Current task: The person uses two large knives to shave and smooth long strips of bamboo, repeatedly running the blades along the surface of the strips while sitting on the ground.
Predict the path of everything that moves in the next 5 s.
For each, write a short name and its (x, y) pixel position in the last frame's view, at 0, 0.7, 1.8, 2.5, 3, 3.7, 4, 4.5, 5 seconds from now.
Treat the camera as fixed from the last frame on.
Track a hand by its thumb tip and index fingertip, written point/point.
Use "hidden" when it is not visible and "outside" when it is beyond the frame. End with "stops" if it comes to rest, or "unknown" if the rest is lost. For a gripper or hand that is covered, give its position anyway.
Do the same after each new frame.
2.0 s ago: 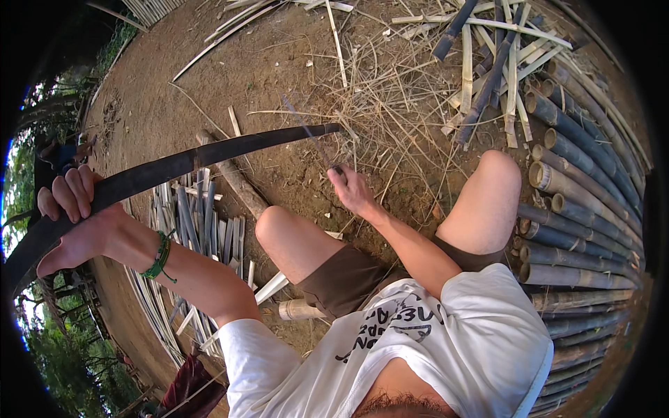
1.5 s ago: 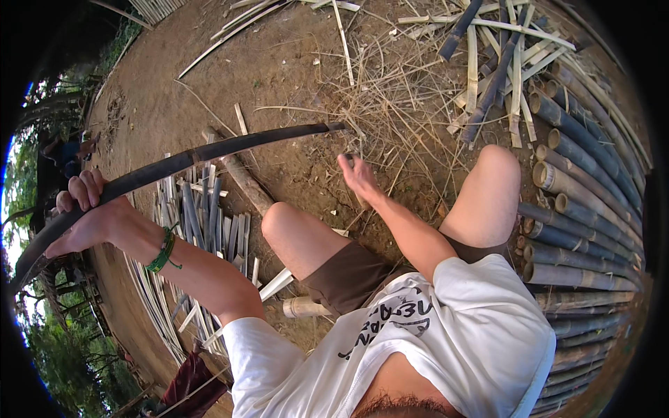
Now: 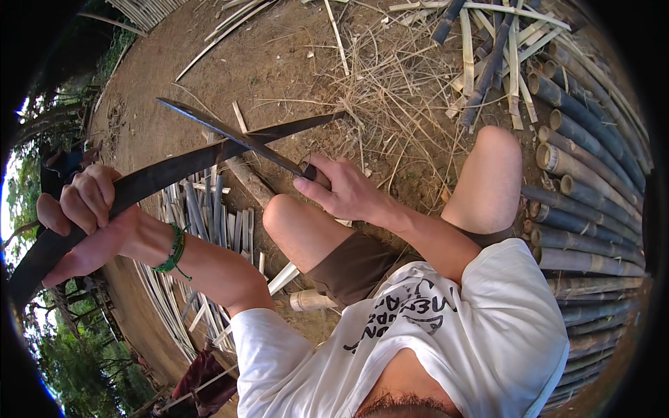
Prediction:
large knife with wooden handle: (259, 149) (309, 124) (356, 131) (328, 42) (335, 67) (263, 149) (286, 124) (252, 160) (293, 131)
long bamboo strip with dark outer skin: (167, 171) (171, 152) (165, 148) (216, 62) (132, 133) (209, 235) (213, 237) (218, 215) (216, 207)
left hand: (53, 293)/(67, 229) (38, 271)/(56, 203) (32, 279)/(56, 194) unknown
right hand: (304, 179)/(320, 180) (325, 160)/(334, 163) (355, 147)/(365, 156) (307, 107)/(316, 83) (325, 132)/(337, 118) (302, 181)/(319, 183) (308, 159)/(325, 171) (309, 186)/(320, 194) (314, 166)/(326, 179)

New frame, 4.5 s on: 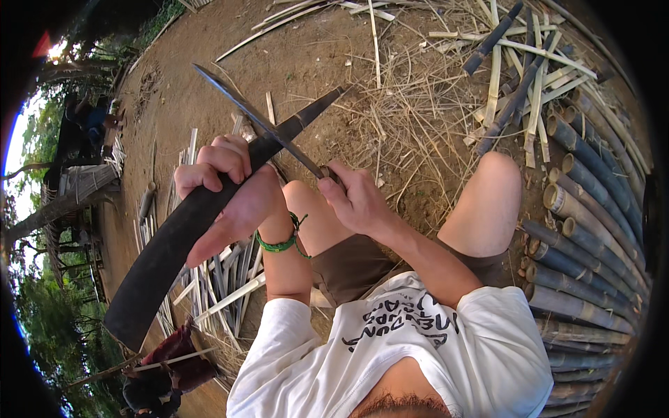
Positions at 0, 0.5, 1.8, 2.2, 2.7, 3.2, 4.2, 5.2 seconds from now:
large knife with wooden handle: (280, 138) (321, 123) (307, 92) (410, 4) (451, 28) (404, 117) (339, 144) (335, 131)
long bamboo strip with dark outer skin: (246, 164) (245, 157) (204, 118) (355, 11) (366, 34) (221, 125) (160, 158) (226, 138)
left hand: (196, 279)/(213, 185) (184, 269)/(199, 173) unknown
right hand: (326, 169)/(333, 183) (333, 157)/(341, 174) (302, 145)/(307, 124) (355, 24)/(373, 23) outside/(424, 7) (391, 114)/(395, 116) (348, 187)/(359, 190) (342, 166)/(349, 176)

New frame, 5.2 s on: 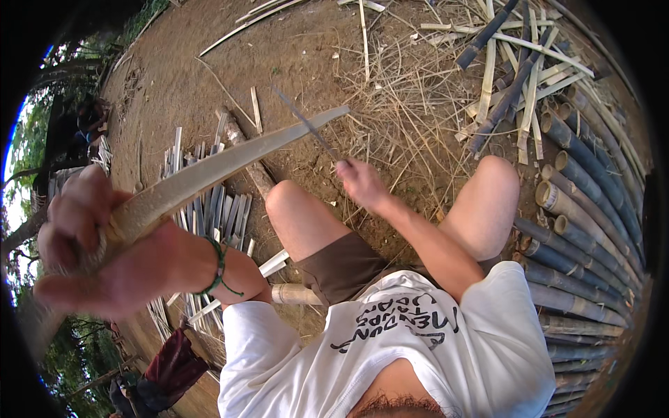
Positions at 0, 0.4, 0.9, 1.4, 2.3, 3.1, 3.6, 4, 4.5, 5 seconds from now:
large knife with wooden handle: (318, 138) (324, 136) (356, 135) (363, 125) (332, 128) (366, 129) (325, 130) (340, 124) (365, 143) (260, 119)
long bamboo strip with dark outer skin: (199, 176) (185, 177) (191, 166) (195, 156) (189, 134) (170, 134) (185, 114) (187, 102) (171, 117) (173, 115)
left hand: (49, 315)/(80, 257) (48, 291)/(80, 252) (42, 273)/(77, 242) (44, 254)/(72, 235) (35, 207)/(60, 198) (22, 211)/(59, 178) (22, 183)/(54, 139) (39, 136)/(54, 110) unknown
right hand: (326, 175)/(334, 183) (322, 170)/(336, 180) (354, 152)/(364, 164) (368, 148)/(375, 152) (348, 155)/(355, 155) (363, 148)/(369, 153) (336, 149)/(346, 165) (348, 140)/(358, 158) (365, 159)/(379, 150) (277, 156)/(282, 162)

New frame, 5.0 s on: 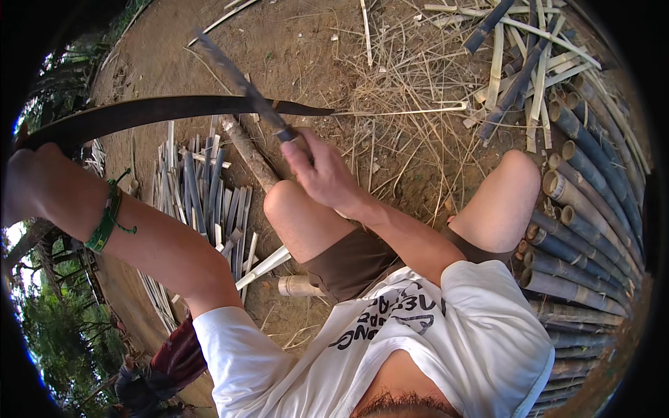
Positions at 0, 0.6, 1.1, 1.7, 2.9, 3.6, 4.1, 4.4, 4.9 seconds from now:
large knife with wooden handle: (263, 107) (317, 122) (345, 123) (255, 126) (268, 71) outside (325, 35) (327, 99) (311, 100)
long bamboo strip with dark outer skin: (162, 108) (174, 112) (152, 104) (155, 114) (120, 114) outside (239, 91) (283, 163) (231, 195)
right hand: (285, 149)/(290, 154) (330, 149)/(338, 152) (349, 135)/(354, 150) (280, 170)/(289, 161) (275, 130)/(292, 111) outside (305, 22)/(313, 29) (311, 100)/(316, 104) (286, 114)/(292, 114)

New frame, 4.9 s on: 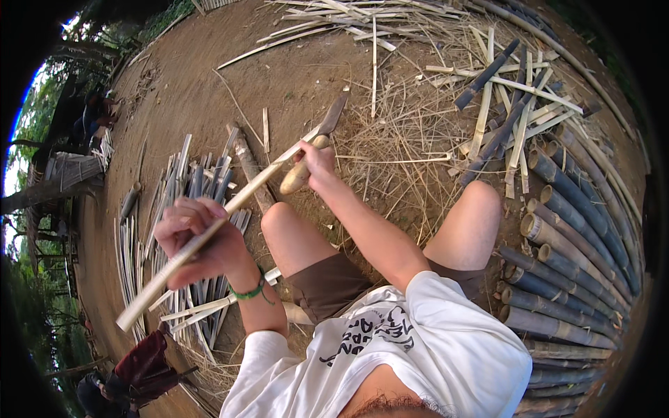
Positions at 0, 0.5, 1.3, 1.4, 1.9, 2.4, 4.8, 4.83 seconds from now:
large knife with wooden handle: (322, 136) (292, 138) (339, 127) (306, 134) (343, 148) (332, 161) (299, 136) (292, 131)
long bamboo strip with dark outer skin: (249, 190) (204, 137) (226, 126) (212, 147) (193, 135) (200, 143) (203, 81) (202, 81)
left hand: (173, 303)/(186, 226) (81, 232)/(134, 137) (74, 220)/(118, 150) (82, 240)/(116, 177) (61, 217)/(98, 160) (46, 191)/(84, 151) (91, 35)/(102, 37) (93, 32)/(105, 31)
right hand: (299, 143)/(304, 145) (303, 183)/(313, 177) (340, 144)/(345, 152) (310, 160)/(319, 168) (341, 153)/(348, 168) (333, 169)/(337, 183) (307, 167)/(312, 177) (301, 166)/(307, 176)

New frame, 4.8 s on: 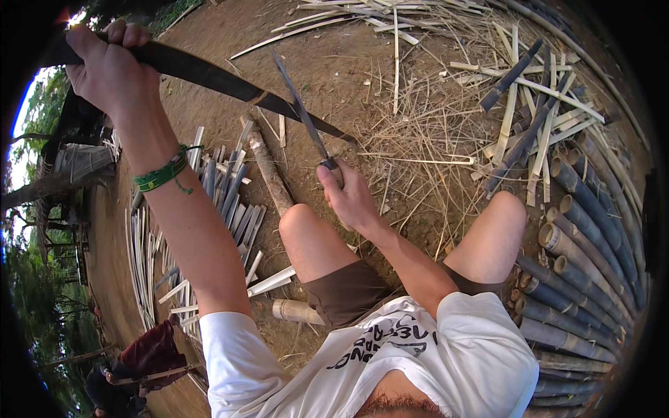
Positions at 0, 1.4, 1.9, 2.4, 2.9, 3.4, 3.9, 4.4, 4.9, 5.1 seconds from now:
large knife with wooden handle: (313, 132) (367, 174) (371, 178) (319, 144) (284, 137) (360, 163) (362, 169) (374, 184) (381, 200) (382, 202)
long bamboo strip with dark outer skin: (211, 77) (240, 78) (200, 101) (200, 95) (205, 106) (202, 123) (187, 169) (190, 280) (192, 207) (192, 207)
right hand: (323, 170)/(328, 180) (361, 174)/(367, 189) (370, 187)/(377, 198) (323, 174)/(327, 184) (294, 170)/(305, 177) (357, 168)/(364, 185) (366, 182)/(379, 184) (376, 200)/(390, 199) (382, 227)/(398, 216) (382, 227)/(398, 220)

